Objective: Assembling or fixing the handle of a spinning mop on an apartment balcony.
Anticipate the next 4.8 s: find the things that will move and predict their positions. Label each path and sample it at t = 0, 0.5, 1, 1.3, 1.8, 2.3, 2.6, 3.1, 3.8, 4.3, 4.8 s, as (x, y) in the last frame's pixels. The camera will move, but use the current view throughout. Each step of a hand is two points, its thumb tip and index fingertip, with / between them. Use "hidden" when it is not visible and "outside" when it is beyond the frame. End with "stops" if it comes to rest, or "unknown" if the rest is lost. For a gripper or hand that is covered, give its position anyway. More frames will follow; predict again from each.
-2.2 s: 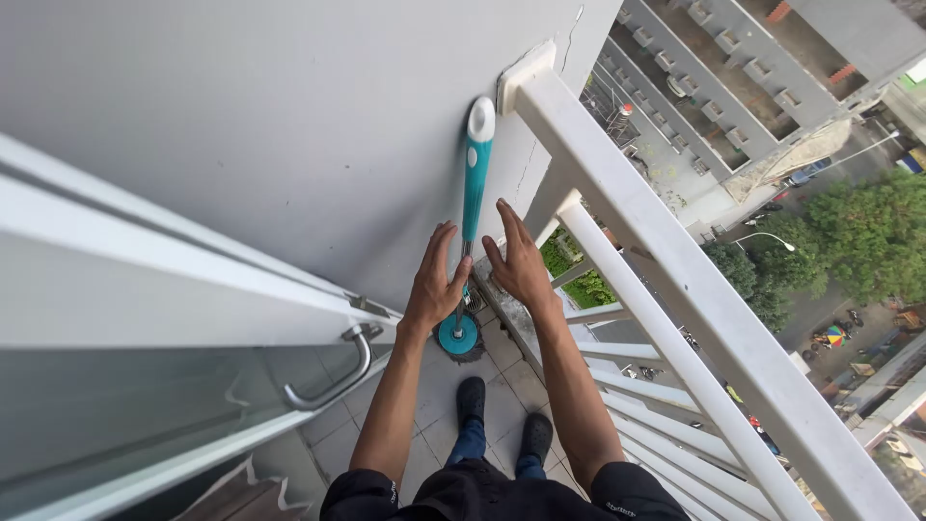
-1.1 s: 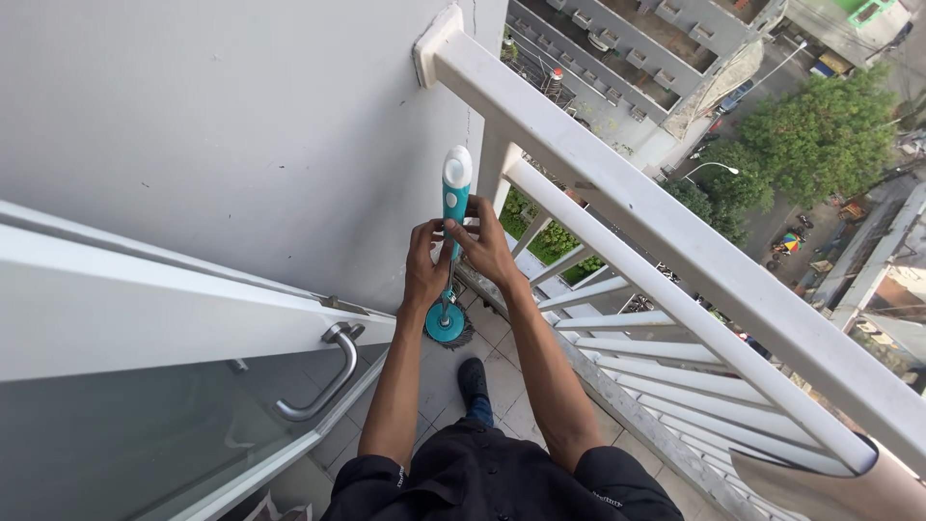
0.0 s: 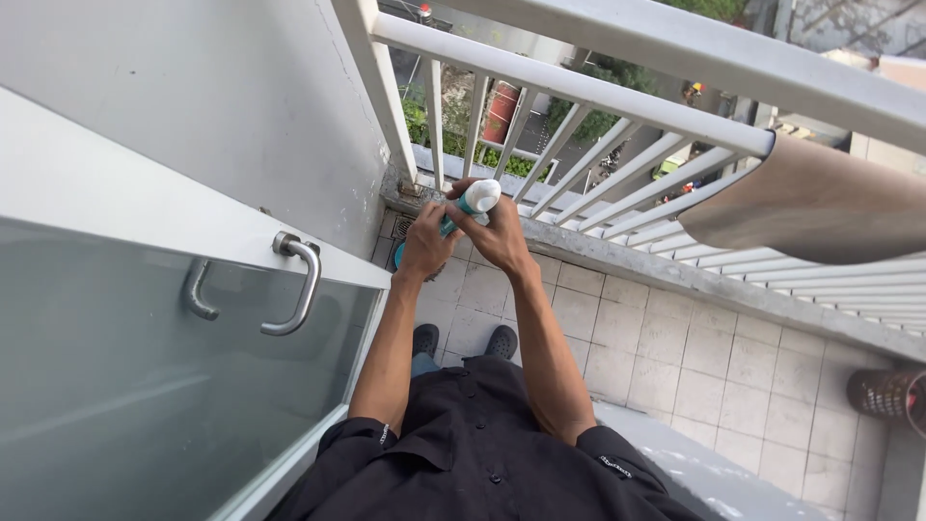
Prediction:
teal and white spin mop: (460, 213) (457, 231) (468, 238) (473, 238) (483, 233) (484, 238) (475, 240) (451, 234) (438, 232) (436, 238) (438, 250)
left hand: (465, 232)/(453, 211) (464, 242)/(463, 213) (470, 250)/(468, 240) (476, 249)/(473, 247) (491, 246)/(492, 230) (485, 249)/(482, 238) (472, 252)/(467, 247) (449, 243)/(442, 238) (439, 242)/(434, 236) (436, 255)/(434, 252) (449, 273)/(446, 254)
right hand: (450, 210)/(455, 192) (436, 211)/(453, 198) (449, 220)/(459, 223) (444, 220)/(454, 223) (442, 217)/(451, 221) (435, 225)/(447, 229) (418, 230)/(433, 232) (392, 224)/(407, 225) (386, 233)/(400, 229) (386, 235)/(397, 232) (393, 246)/(405, 242)

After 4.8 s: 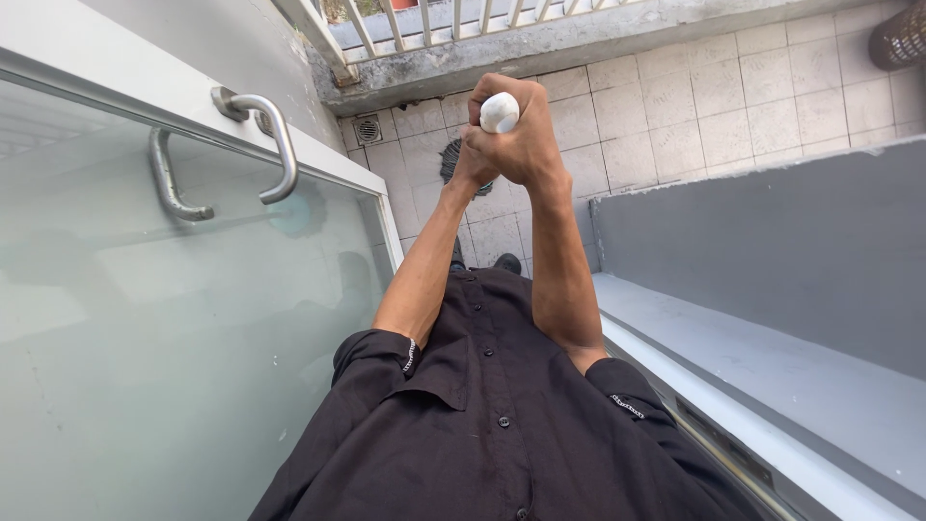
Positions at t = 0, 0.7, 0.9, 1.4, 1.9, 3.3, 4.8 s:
teal and white spin mop: (492, 124) (521, 140) (522, 150) (514, 156) (506, 156) (517, 158) (487, 166)
left hand: (525, 142)/(514, 121) (555, 159)/(547, 141) (551, 162)/(544, 147) (509, 169)/(509, 172) (501, 170)/(502, 169) (541, 175)/(535, 168) (485, 176)/(484, 178)
right hand: (466, 131)/(479, 121) (494, 142)/(507, 132) (498, 151)/(508, 143) (492, 149)/(506, 139) (487, 152)/(499, 138) (501, 159)/(505, 151) (470, 172)/(478, 154)

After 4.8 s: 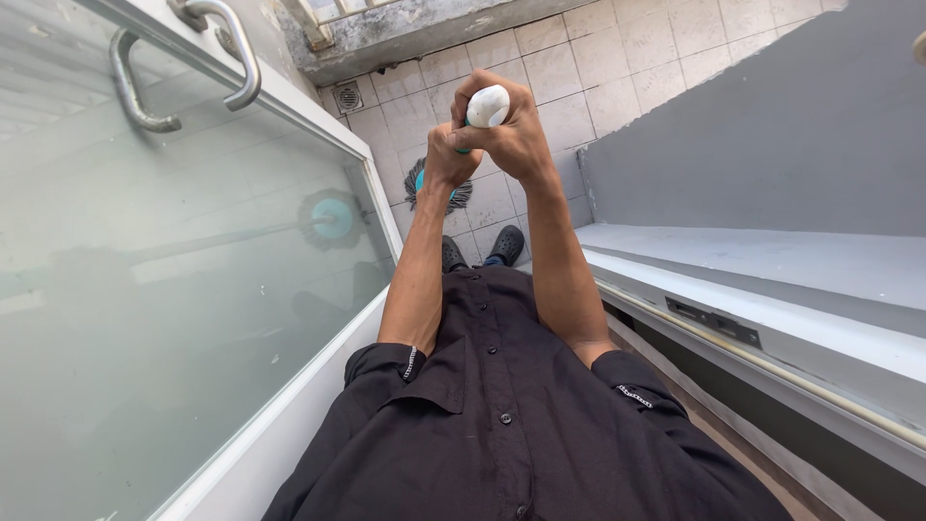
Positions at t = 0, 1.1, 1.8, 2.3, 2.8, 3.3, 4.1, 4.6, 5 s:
teal and white spin mop: (475, 130) (513, 130) (516, 112) (500, 108) (474, 90) (454, 66) (481, 57) (536, 62) (565, 71)
left hand: (474, 140)/(473, 142) (516, 137)/(516, 142) (547, 124)/(539, 113) (518, 113)/(513, 106) (496, 98)/(490, 85) (477, 72)/(470, 66) (512, 57)/(501, 41) (560, 65)/(551, 50) (577, 84)/(571, 74)
right hand: (454, 139)/(463, 118) (512, 120)/(513, 105) (502, 109)/(503, 99) (476, 116)/(485, 100) (445, 104)/(455, 84) (414, 82)/(428, 58) (492, 74)/(498, 52) (556, 74)/(560, 59) (570, 73)/(576, 64)

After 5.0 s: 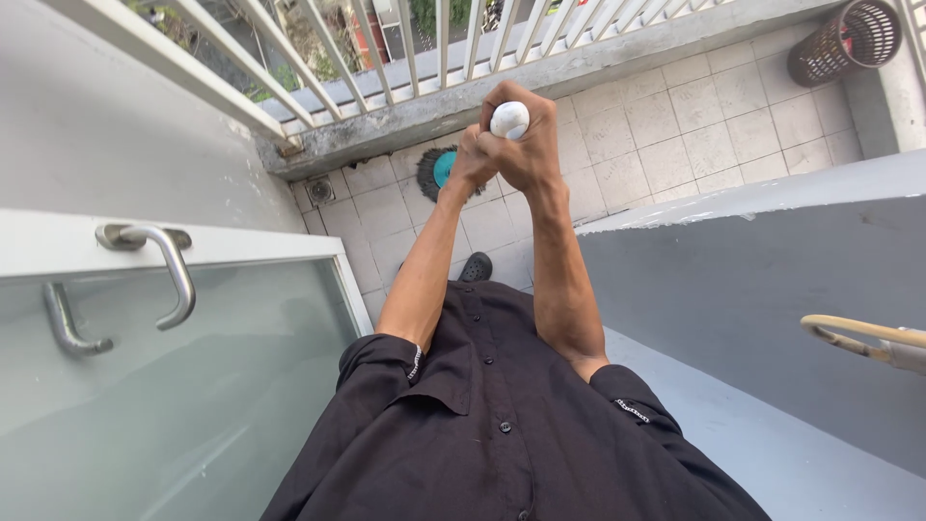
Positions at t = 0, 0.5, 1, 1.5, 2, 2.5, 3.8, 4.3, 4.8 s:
teal and white spin mop: (495, 135) (501, 116) (497, 114) (502, 115) (516, 106) (523, 114) (530, 135) (544, 112) (549, 112)
left hand: (514, 145)/(509, 138) (529, 147)/(522, 128) (517, 141)/(517, 123) (525, 129)/(523, 115) (520, 129)/(525, 118) (530, 130)/(526, 124) (541, 133)/(537, 140) (571, 122)/(567, 109) (572, 124)/(568, 102)
right hand: (488, 134)/(491, 126) (482, 113)/(488, 106) (477, 107)/(480, 98) (477, 98)/(489, 86) (487, 97)/(505, 85) (494, 101)/(512, 94) (531, 100)/(541, 108) (531, 95)/(540, 94) (537, 94)/(547, 97)

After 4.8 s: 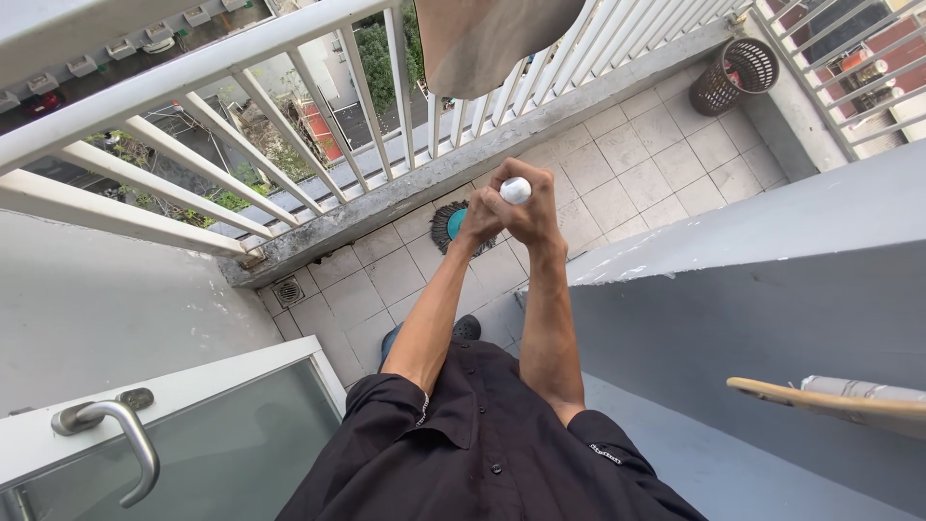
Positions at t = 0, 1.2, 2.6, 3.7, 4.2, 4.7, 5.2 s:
teal and white spin mop: (501, 200) (486, 192) (510, 191) (512, 190) (499, 190) (509, 196) (546, 206)
left hand: (524, 204)/(518, 185) (498, 198)/(499, 187) (533, 199)/(528, 187) (523, 198)/(520, 188) (501, 198)/(499, 195) (515, 205)/(514, 199) (549, 217)/(546, 211)
right hand: (487, 190)/(496, 192) (470, 200)/(472, 189) (506, 197)/(506, 188) (507, 202)/(504, 190) (497, 198)/(498, 187) (508, 206)/(503, 196) (549, 211)/(550, 205)

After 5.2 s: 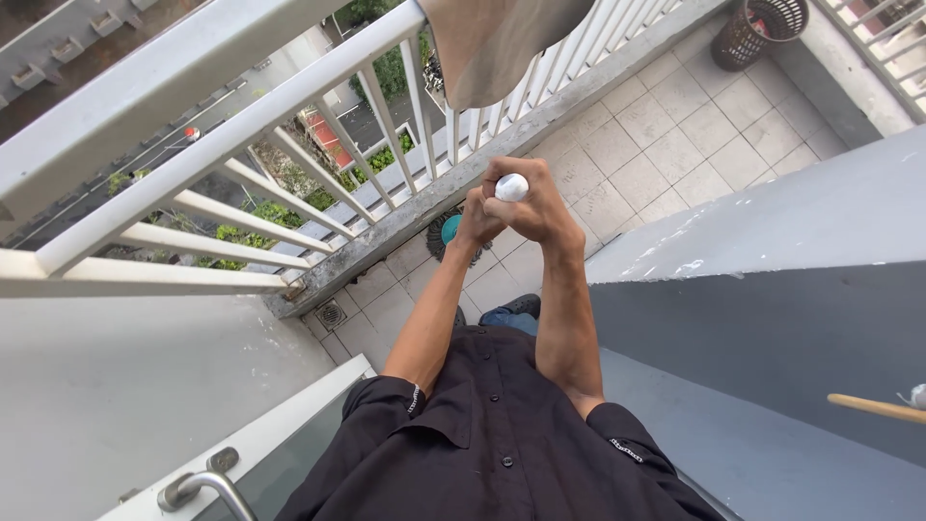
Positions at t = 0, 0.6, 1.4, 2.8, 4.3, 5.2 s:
teal and white spin mop: (499, 197) (570, 170) (610, 138) (587, 134) (517, 165) (583, 157)
left hand: (511, 206)/(507, 201) (581, 179)/(578, 165) (621, 149)/(615, 133) (594, 152)/(593, 147) (525, 181)/(521, 183) (592, 180)/(592, 171)
right hand: (493, 202)/(493, 196) (576, 168)/(573, 163) (623, 130)/(622, 124) (591, 125)/(594, 120) (513, 147)/(519, 142) (583, 148)/(588, 143)

